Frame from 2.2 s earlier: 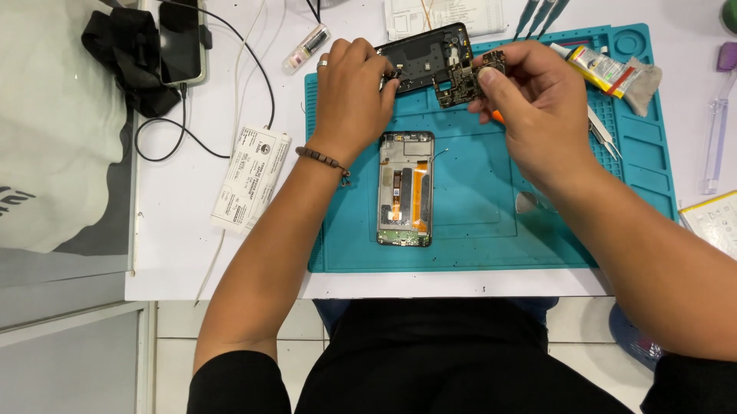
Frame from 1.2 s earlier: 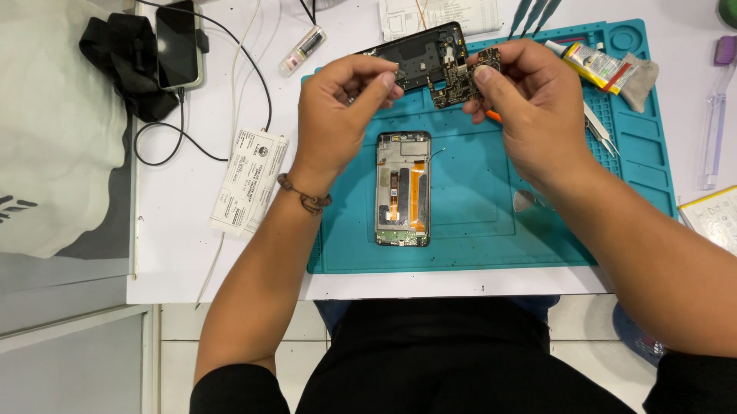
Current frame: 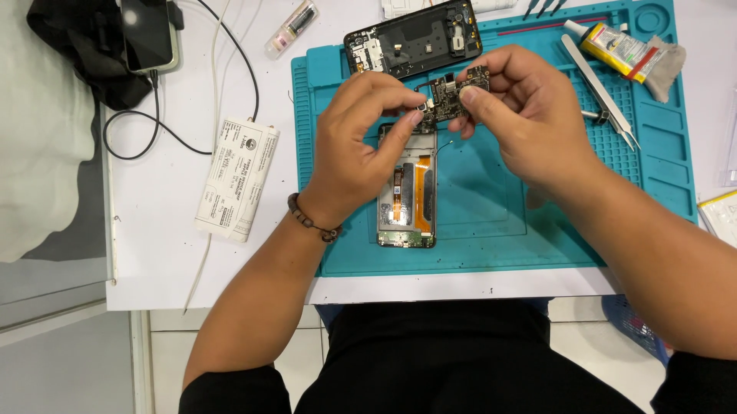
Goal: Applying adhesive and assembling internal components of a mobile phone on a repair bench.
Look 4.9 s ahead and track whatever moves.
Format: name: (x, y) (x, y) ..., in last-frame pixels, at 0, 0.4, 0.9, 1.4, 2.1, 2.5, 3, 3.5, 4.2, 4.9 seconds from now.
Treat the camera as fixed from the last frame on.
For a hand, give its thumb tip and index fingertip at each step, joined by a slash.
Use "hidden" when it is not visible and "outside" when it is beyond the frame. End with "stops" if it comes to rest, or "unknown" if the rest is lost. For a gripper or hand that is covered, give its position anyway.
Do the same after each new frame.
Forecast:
black phone motherboard: (454, 95) (456, 104) (461, 112) (465, 115) (466, 118) (515, 55) (515, 56) (508, 62) (500, 66) (466, 113)
left hand: (418, 111)/(424, 102) (424, 117)/(433, 106) (424, 121)/(438, 114) (434, 129)/(440, 116) (431, 127)/(434, 108) (395, 69)/(394, 56) (396, 50)/(388, 57) (390, 43)/(389, 48) (406, 49)/(409, 59) (434, 119)/(427, 123)
right hand: (462, 93)/(464, 82) (452, 109)/(455, 86) (445, 122)/(448, 108) (445, 124)/(450, 116) (446, 128)/(450, 118) (500, 60)/(509, 47) (503, 62)/(508, 49) (495, 67)/(500, 51) (489, 72)/(493, 54) (450, 122)/(441, 106)

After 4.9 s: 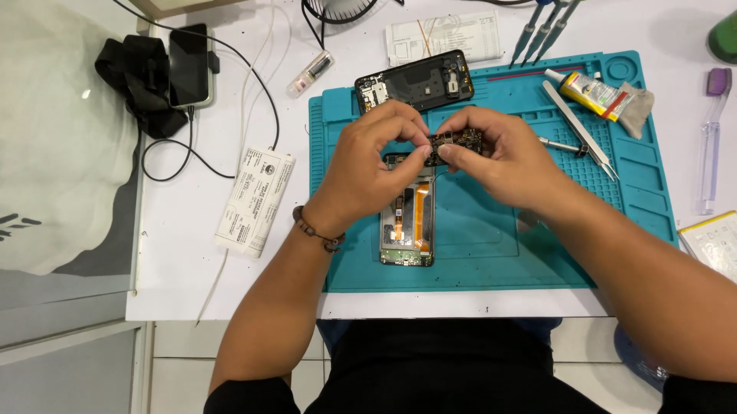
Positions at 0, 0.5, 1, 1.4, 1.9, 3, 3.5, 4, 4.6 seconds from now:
left hand: (427, 147)/(422, 150) (425, 148)/(421, 148) (420, 152)/(426, 134) (416, 158)/(428, 135) (418, 165)/(433, 131) (427, 157)/(436, 123) stops

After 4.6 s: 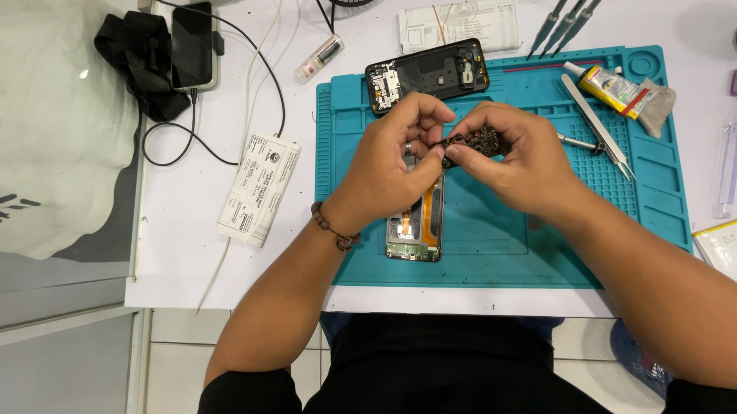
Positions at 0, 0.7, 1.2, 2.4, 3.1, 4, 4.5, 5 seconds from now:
left hand: (437, 151)/(450, 114) (434, 154)/(450, 120) (438, 147)/(446, 110) (443, 140)/(449, 124) (447, 140)/(453, 126) (447, 141)/(452, 134) stops
right hand: (453, 151)/(455, 140) (450, 149)/(452, 139) (459, 141)/(461, 137) (462, 137)/(464, 135) (464, 133)/(467, 133) (462, 138)/(464, 137) stops

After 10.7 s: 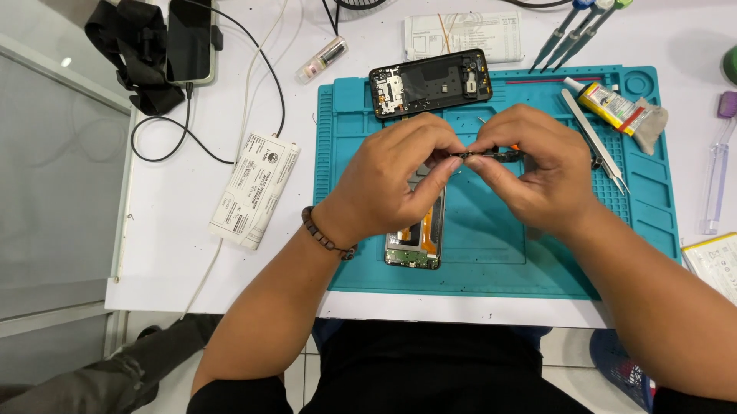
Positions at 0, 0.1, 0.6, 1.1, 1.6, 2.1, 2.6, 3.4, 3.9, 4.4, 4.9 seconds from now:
black phone motherboard: (492, 154) (493, 154) (493, 154) (496, 155) (488, 153) (486, 153) (481, 156) (483, 156) (483, 157) (487, 150) (467, 171)
left hand: (453, 157)/(462, 154) (455, 158)/(464, 156) (457, 155)/(464, 154) (459, 155)/(468, 155) (454, 146)/(459, 146) (458, 148)/(457, 146) (461, 149)/(462, 144) (466, 157)/(464, 130) (472, 162)/(464, 127) (442, 131)/(443, 114) (459, 142)/(467, 143)
right hand: (468, 154)/(473, 149) (468, 153)/(474, 150) (473, 152)/(476, 150) (473, 152)/(480, 148) (481, 153)/(478, 130) (471, 149)/(474, 131) (471, 144)/(472, 143) (501, 129)/(507, 123) (503, 133)/(505, 126) (511, 124)/(515, 121) (482, 137)/(480, 133)

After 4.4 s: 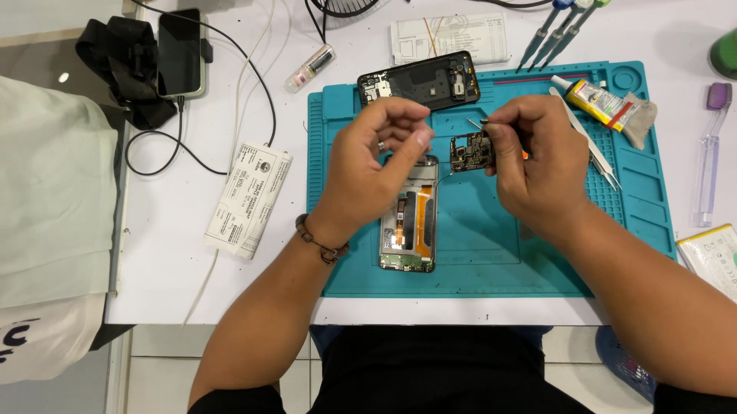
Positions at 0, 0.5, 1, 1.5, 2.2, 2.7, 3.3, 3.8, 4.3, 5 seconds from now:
black phone motherboard: (473, 151) (455, 172) (464, 148) (460, 152) (469, 143) (471, 144) (469, 148) (467, 152) (468, 151) (421, 149)
left hand: (427, 134)/(427, 117) (443, 144)/(452, 144) (440, 144)/(442, 144) (435, 142)/(434, 140) (438, 143)/(437, 138) (441, 144)/(435, 140) (438, 146)/(434, 143) (434, 148)/(429, 138) (436, 150)/(428, 141) (401, 134)/(394, 120)
right hand: (496, 124)/(500, 120) (468, 138)/(465, 133) (484, 120)/(477, 108) (477, 127)/(468, 122) (462, 143)/(461, 131) (459, 144)/(459, 135) (458, 147)/(458, 141) (455, 148)/(456, 140) (457, 147)/(454, 142) (525, 100)/(489, 126)

